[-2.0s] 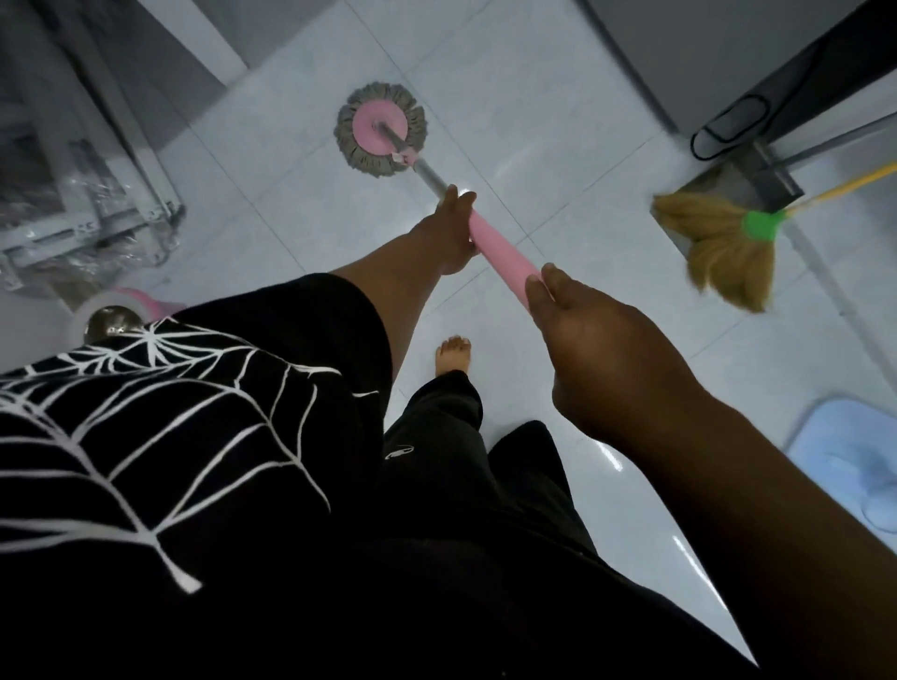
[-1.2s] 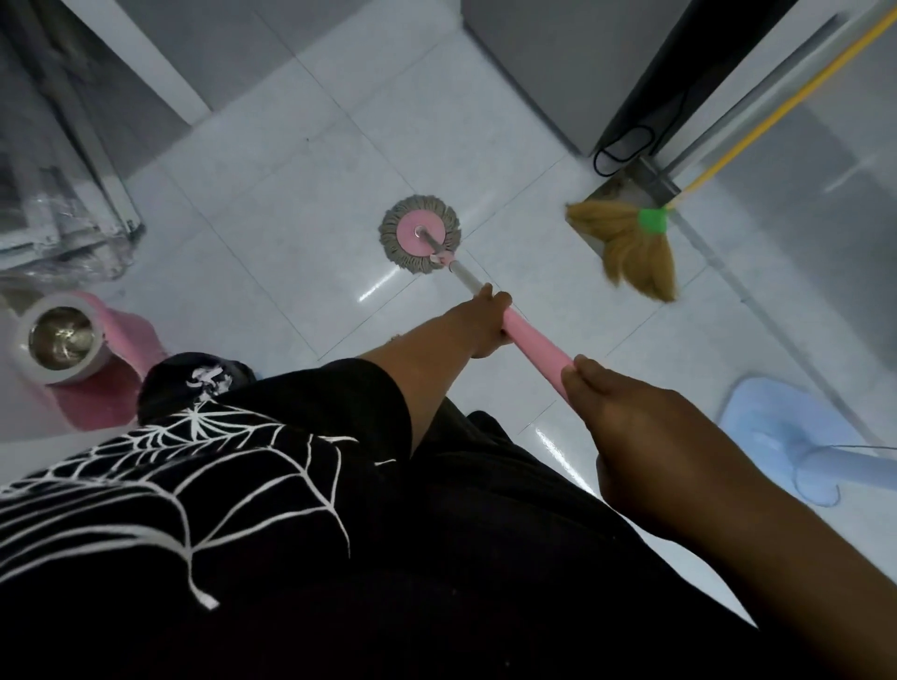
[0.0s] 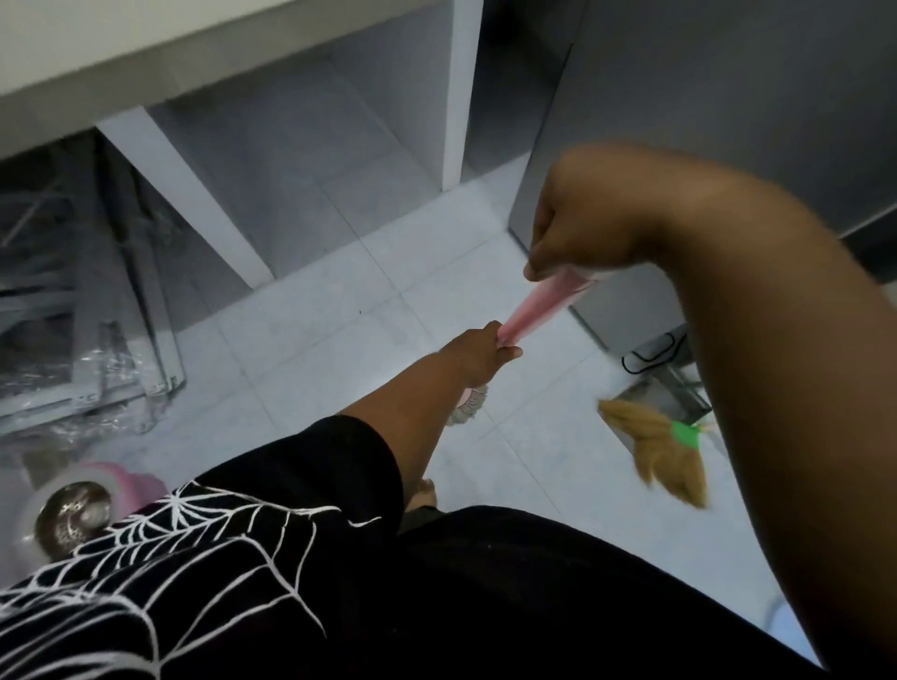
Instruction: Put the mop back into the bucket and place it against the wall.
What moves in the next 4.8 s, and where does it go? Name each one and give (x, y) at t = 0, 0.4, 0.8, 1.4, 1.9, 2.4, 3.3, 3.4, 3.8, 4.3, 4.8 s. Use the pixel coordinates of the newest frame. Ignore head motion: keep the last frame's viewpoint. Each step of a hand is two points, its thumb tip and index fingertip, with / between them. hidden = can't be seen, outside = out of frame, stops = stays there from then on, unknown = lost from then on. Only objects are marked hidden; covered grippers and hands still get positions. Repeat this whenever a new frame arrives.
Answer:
pink spin mop: (505, 335) (484, 285) (497, 260) (474, 269) (466, 240) (450, 201) (199, 280) (138, 297) outside outside outside
left hand: (518, 347)/(500, 341) (499, 305)/(484, 307) (502, 283)/(488, 288) (491, 256)/(480, 255) (475, 236)/(470, 231) (447, 182)/(446, 174) (181, 227)/(179, 228) (123, 243)/(123, 244) outside outside outside
right hand: (518, 267)/(544, 258) (455, 91)/(471, 130) (488, 131)/(495, 127) (468, 192)/(469, 183) (454, 131)/(454, 120) (417, 25)/(402, 4) (5, 151)/outside outside outside outside unknown

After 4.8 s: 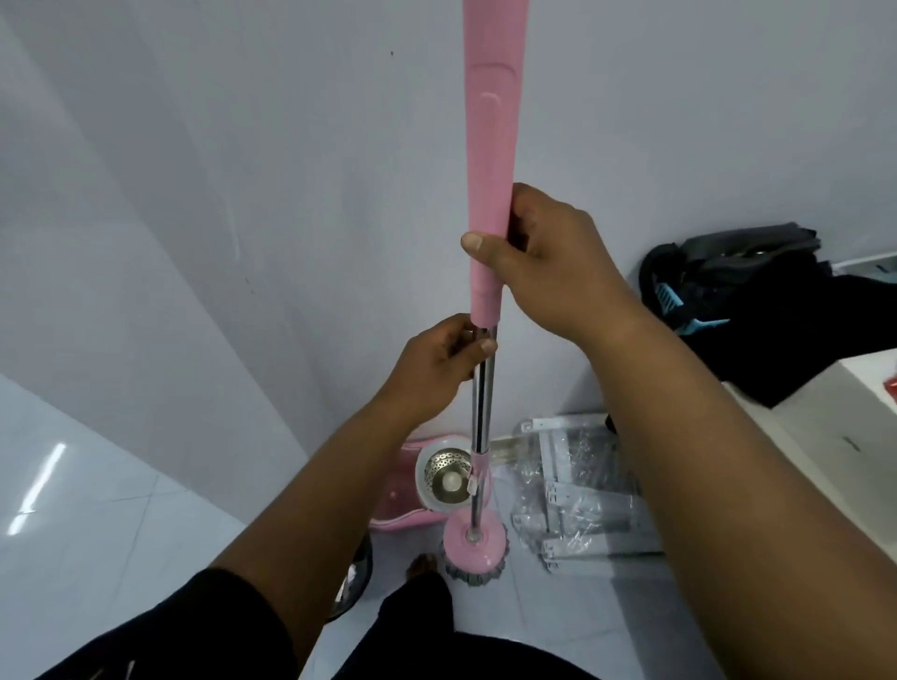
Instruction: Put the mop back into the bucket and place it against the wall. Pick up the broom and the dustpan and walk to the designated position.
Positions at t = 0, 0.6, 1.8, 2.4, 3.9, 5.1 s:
pink spin mop: (482, 407) (378, 262) (338, 298) (341, 303) (367, 334) hidden
left hand: (490, 337)/(493, 333) (396, 232)/(402, 231) (339, 284)/(341, 287) (340, 281)/(347, 289) outside unknown
right hand: (470, 229)/(476, 224) (346, 131)/(352, 128) (280, 231)/(288, 230) (302, 256)/(301, 243) (204, 592)/(154, 534) unknown

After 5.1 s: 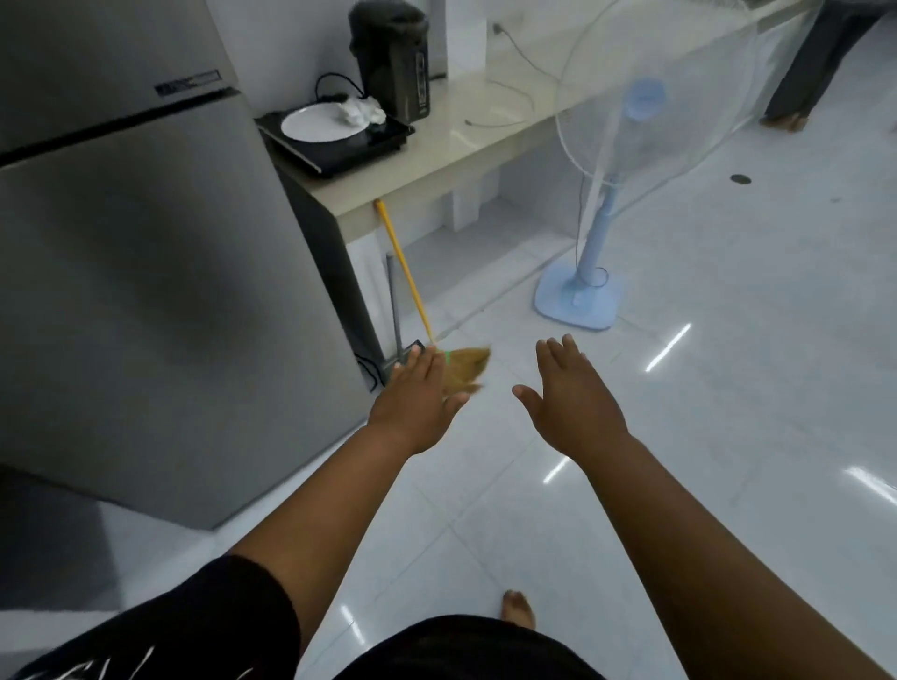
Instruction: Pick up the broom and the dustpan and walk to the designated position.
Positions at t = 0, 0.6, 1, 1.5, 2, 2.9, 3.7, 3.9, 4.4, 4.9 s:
straw broom with yellow handle: (422, 315) (422, 315) (422, 315) (422, 315) (422, 315) (431, 329) (467, 274) (481, 275) (536, 301) (595, 363)
metal long-handled dustpan: (402, 356) (402, 356) (402, 356) (402, 356) (402, 356) (422, 353) (443, 326) (457, 317) (509, 330) (560, 378)
left hand: (463, 390)/(438, 349) (424, 299)/(399, 276) (396, 245)/(375, 229) (397, 234)/(374, 224) (393, 240)/(377, 237) (411, 260)/(405, 260) (442, 197)/(438, 203) (461, 187)/(457, 193) (529, 198)/(526, 204) (628, 259)/(628, 265)
right hand: (519, 383)/(545, 342) (458, 281)/(468, 249) (422, 228)/(433, 204) (414, 210)/(418, 192) (403, 209)/(404, 201) (397, 236)/(401, 239) (446, 141)/(453, 148) (464, 138)/(471, 145) (531, 157)/(537, 163) (641, 215)/(647, 224)

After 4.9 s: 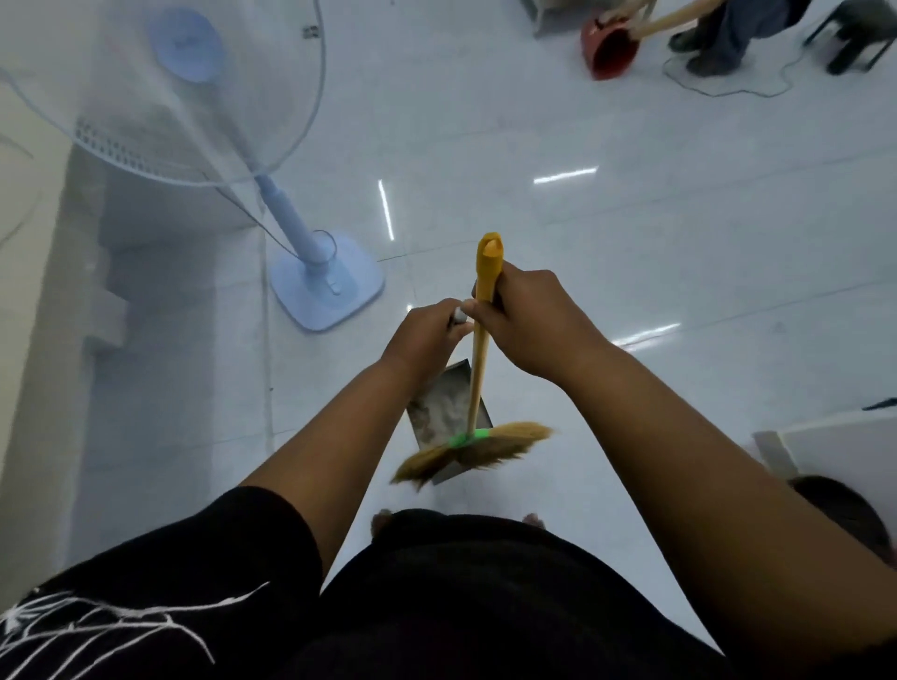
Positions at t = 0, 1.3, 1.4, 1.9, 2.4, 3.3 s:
straw broom with yellow handle: (476, 381) (857, 460) (867, 465) (883, 466) (872, 469) (874, 456)
metal long-handled dustpan: (446, 404) (737, 444) (742, 446) (754, 444) (759, 455) (757, 452)
left hand: (467, 323)/(469, 326) outside outside outside outside outside
right hand: (469, 297)/(480, 297) outside outside outside outside outside

